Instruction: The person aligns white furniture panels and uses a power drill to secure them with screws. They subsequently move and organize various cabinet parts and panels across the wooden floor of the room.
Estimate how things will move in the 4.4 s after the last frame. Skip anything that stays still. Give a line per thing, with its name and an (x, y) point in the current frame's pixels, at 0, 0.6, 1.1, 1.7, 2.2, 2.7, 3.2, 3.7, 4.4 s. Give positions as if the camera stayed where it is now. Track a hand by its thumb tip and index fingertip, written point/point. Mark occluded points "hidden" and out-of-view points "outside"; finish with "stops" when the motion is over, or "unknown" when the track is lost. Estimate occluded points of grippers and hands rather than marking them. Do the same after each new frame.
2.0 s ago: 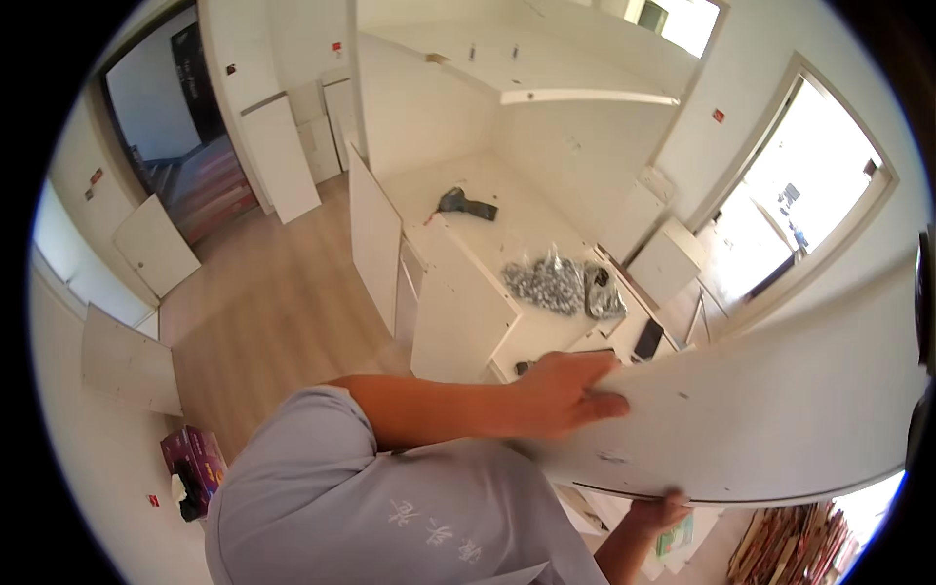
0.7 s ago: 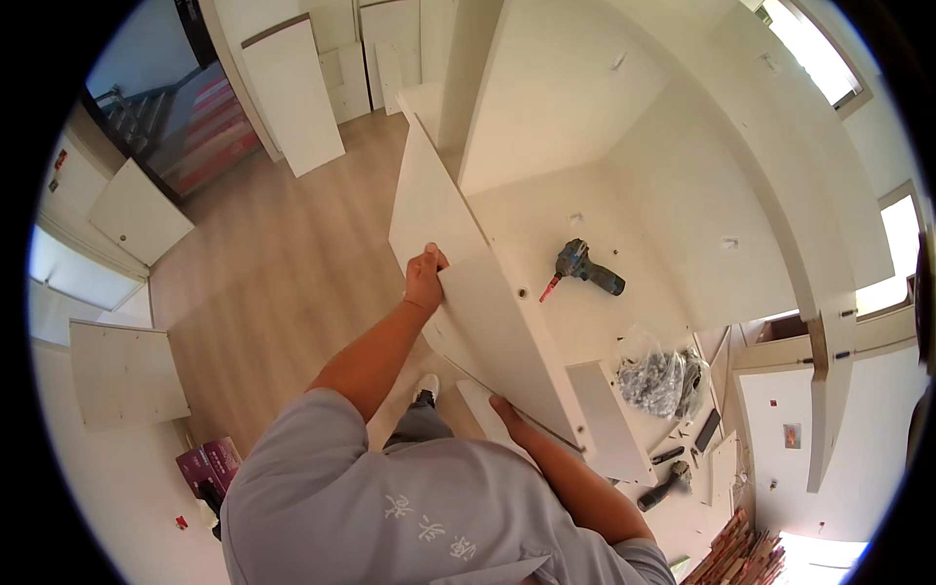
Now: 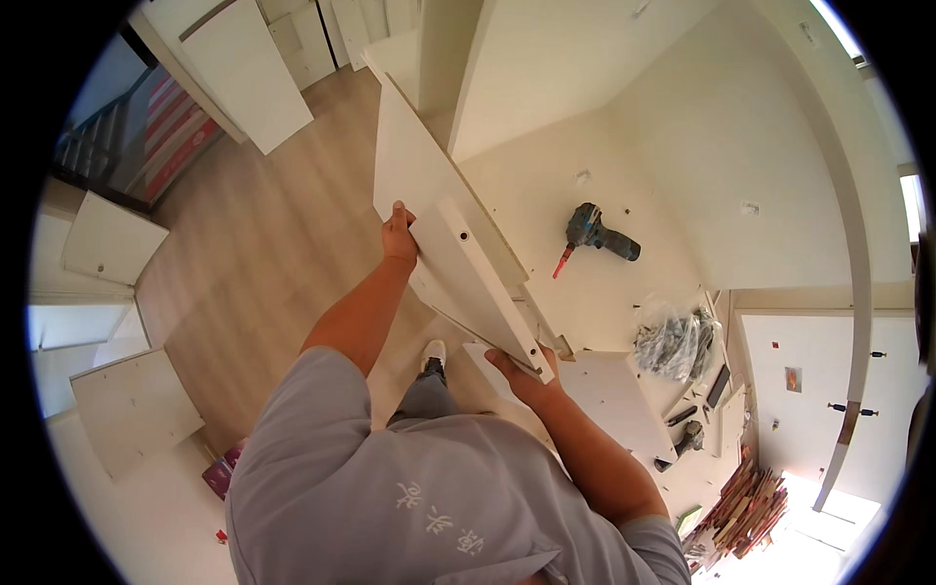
white cabinet panel: (471, 290) (464, 295) (452, 215) (444, 232) stops
long white panel with drilled holes: (603, 402) (603, 402) (603, 402) (603, 402) (580, 384) (550, 445) (570, 480) (689, 522) (650, 503)
left hand: (396, 201)/(413, 223) (388, 210)/(406, 230) (391, 275)/(388, 276) (359, 390)/(357, 394) (408, 349)/(403, 352) (483, 401)/(495, 377) (514, 430)/(521, 422) (620, 512)/(624, 498) (654, 516)/(651, 493)
right hand: (488, 356)/(499, 337) (491, 353)/(501, 322) (484, 257)/(506, 238) (562, 291)/(570, 275) (627, 416)/(651, 407) (593, 492)/(612, 490) (615, 532)/(626, 529) (710, 578)/outside (651, 541)/(650, 515)

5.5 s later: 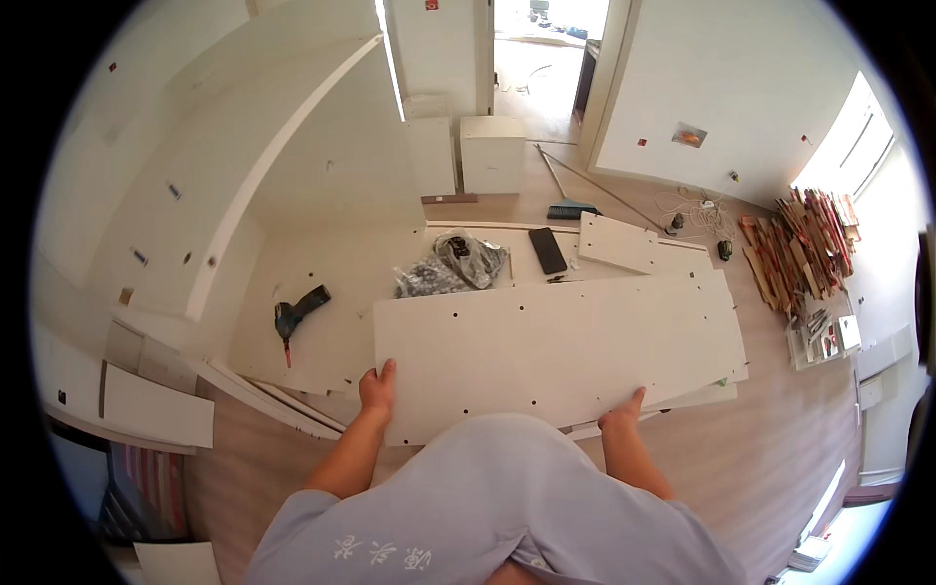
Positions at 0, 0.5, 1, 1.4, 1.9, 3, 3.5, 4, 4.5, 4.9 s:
long white panel with drilled holes: (556, 348) (589, 347) (555, 331) (549, 332) stops
handful of dark screws: hidden hidden hidden hidden hidden hidden (371, 337) (333, 361) (318, 343) (307, 344)
left hand: (391, 363)/(390, 374) (404, 340)/(403, 352) (418, 324)/(417, 331) (424, 345)/(422, 349) (385, 336)/(389, 331) (398, 329)/(397, 331) (363, 330)/(365, 328) (318, 339)/(322, 348) (292, 347)/(304, 346) (292, 336)/(293, 334)
right hand: (643, 388)/(624, 378) (641, 387)/(622, 386) (642, 373)/(629, 375) (637, 379)/(625, 383) (629, 431)/(623, 433) (643, 441)/(644, 440) (634, 444)/(635, 445) (584, 456)/(587, 456) (567, 505)/(574, 500) (544, 504)/(550, 502)

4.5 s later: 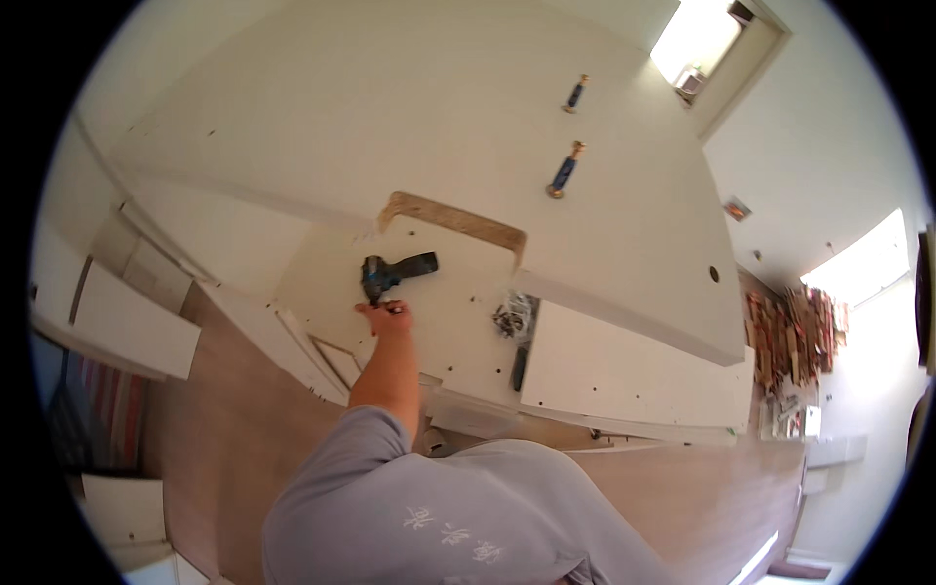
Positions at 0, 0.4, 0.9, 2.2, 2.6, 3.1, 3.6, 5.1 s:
long white panel with drilled holes: (629, 373) (629, 373) (629, 373) (629, 373) (629, 373) (617, 348) (606, 338) (641, 363)
teal cordless drill with red bit: (388, 273) (375, 264) (496, 336) (662, 432) (665, 414) (645, 385) (635, 372) (651, 417)
handful of dark screws: (395, 309) (378, 305) (443, 364) hidden (587, 414) hidden hidden (540, 417)
left hand: (358, 305)/(377, 308) (359, 292)/(364, 290) (439, 317)/(459, 319) (593, 375)/(592, 386) (584, 384)/(582, 382) (514, 379)/(518, 392) (514, 376)/(517, 388) (519, 387)/(537, 397)
right hand: (603, 509)/(606, 506) (592, 506)/(593, 505) (593, 406)/(614, 375) (641, 451)/(644, 430) (646, 436)/(643, 416) (646, 405)/(647, 396) (650, 388)/(647, 381) (643, 440)/(634, 422)

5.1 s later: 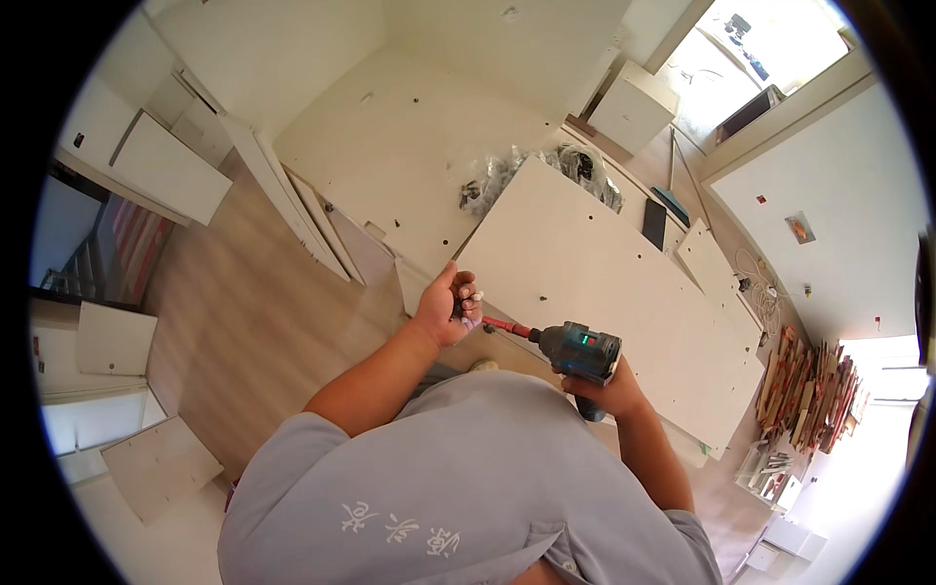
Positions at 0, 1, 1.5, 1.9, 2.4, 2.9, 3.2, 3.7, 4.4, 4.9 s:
long white panel with drilled holes: (607, 292) (607, 292) (597, 264) (599, 252) (604, 254) (615, 295) stops
teal cordless drill with red bit: (581, 352) (571, 347) (522, 298) (497, 277) (513, 285) (582, 370) (599, 374) (593, 370) (597, 370) (604, 364)
handful of dark screws: (464, 304) (474, 300) hidden hidden hidden (456, 296) (499, 292) (519, 302) (517, 284) (526, 294)
left hand: (453, 262)/(465, 278) (451, 269)/(472, 286) (469, 265)/(468, 287) (473, 262)/(467, 286) (461, 263)/(464, 286) (447, 266)/(464, 275) (497, 271)/(515, 274) (518, 295)/(526, 286) (517, 288)/(525, 265) (531, 281)/(536, 274)
right hand: (566, 383)/(565, 355) (546, 367)/(554, 341) (529, 327)/(538, 314) (520, 297)/(524, 291) (533, 308)/(534, 289) (568, 397)/(573, 371) (578, 399)/(587, 374) (577, 393)/(588, 378) (578, 390)/(589, 376) (581, 385)/(591, 364)

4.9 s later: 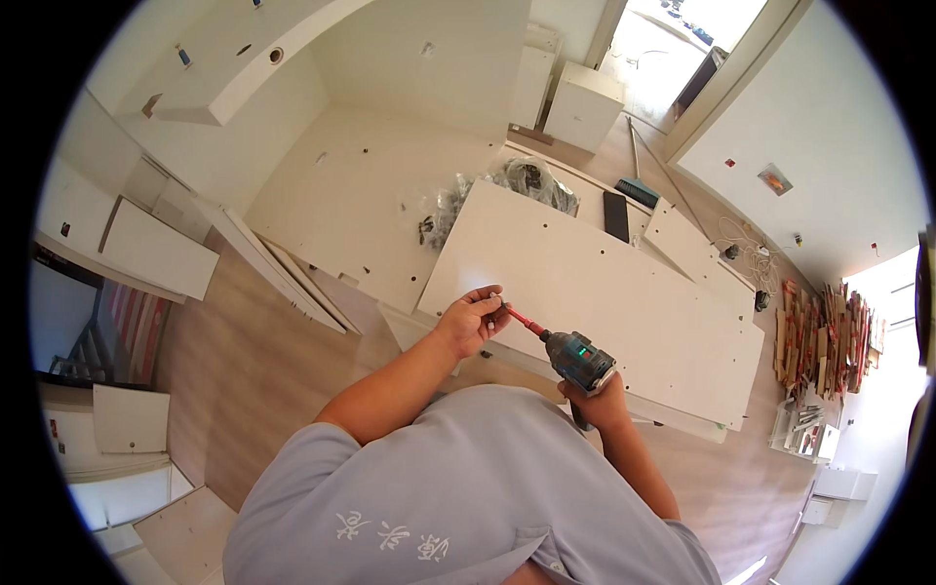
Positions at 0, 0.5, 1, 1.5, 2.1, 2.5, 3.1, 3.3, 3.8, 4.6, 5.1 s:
teal cordless drill with red bit: (581, 363) (585, 339) (600, 225) (574, 198) (598, 239) (581, 351) (596, 357) (599, 355) (618, 365) (608, 353) (613, 345)
handful of dark screws: (494, 312) (495, 313) hidden hidden hidden (465, 290) (504, 312) (505, 329) hidden hidden hidden
left hand: (495, 298)/(499, 291) (493, 296)/(500, 298) (458, 246)/(447, 268) (460, 249)/(445, 270) (431, 259)/(433, 256) (463, 289)/(466, 269) (504, 302)/(510, 295) (508, 310)/(517, 304) (501, 316)/(503, 314) (444, 272)/(434, 291) (445, 269)/(434, 289)
right hand: (562, 387)/(568, 365) (570, 363)/(571, 341) (594, 254)/(601, 249) (589, 227)/(589, 226) (599, 276)/(600, 260) (568, 382)/(565, 356) (577, 384)/(579, 360) (579, 384)/(581, 361) (602, 393)/(604, 379) (624, 370)/(628, 361) (629, 367)/(630, 357)

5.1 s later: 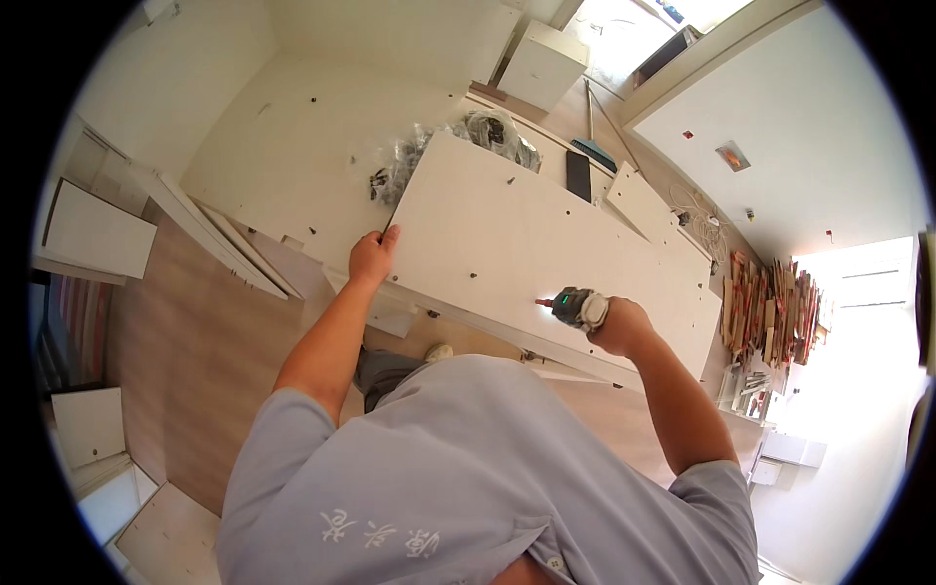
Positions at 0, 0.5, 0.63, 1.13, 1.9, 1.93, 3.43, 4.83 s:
long white panel with drilled holes: (548, 252) (552, 253) (557, 255) (557, 255) (557, 255) (557, 255) (557, 255) (557, 275)
teal cordless drill with red bit: (581, 309) (579, 305) (587, 307) (558, 336) (605, 282) (614, 268) (598, 279) (675, 373)
left hand: (397, 227)/(384, 248) (397, 225)/(384, 245) (377, 225)/(370, 237) (431, 279)/(435, 291) (412, 226)/(399, 225) (403, 222)/(390, 225) (418, 230)/(441, 248) (386, 231)/(375, 238)
right hand: (599, 331)/(597, 321) (599, 331)/(600, 318) (606, 326)/(603, 311) (547, 371)/(548, 340) (590, 306)/(592, 298) (596, 297)/(598, 290) (592, 314)/(586, 282) (656, 389)/(661, 380)

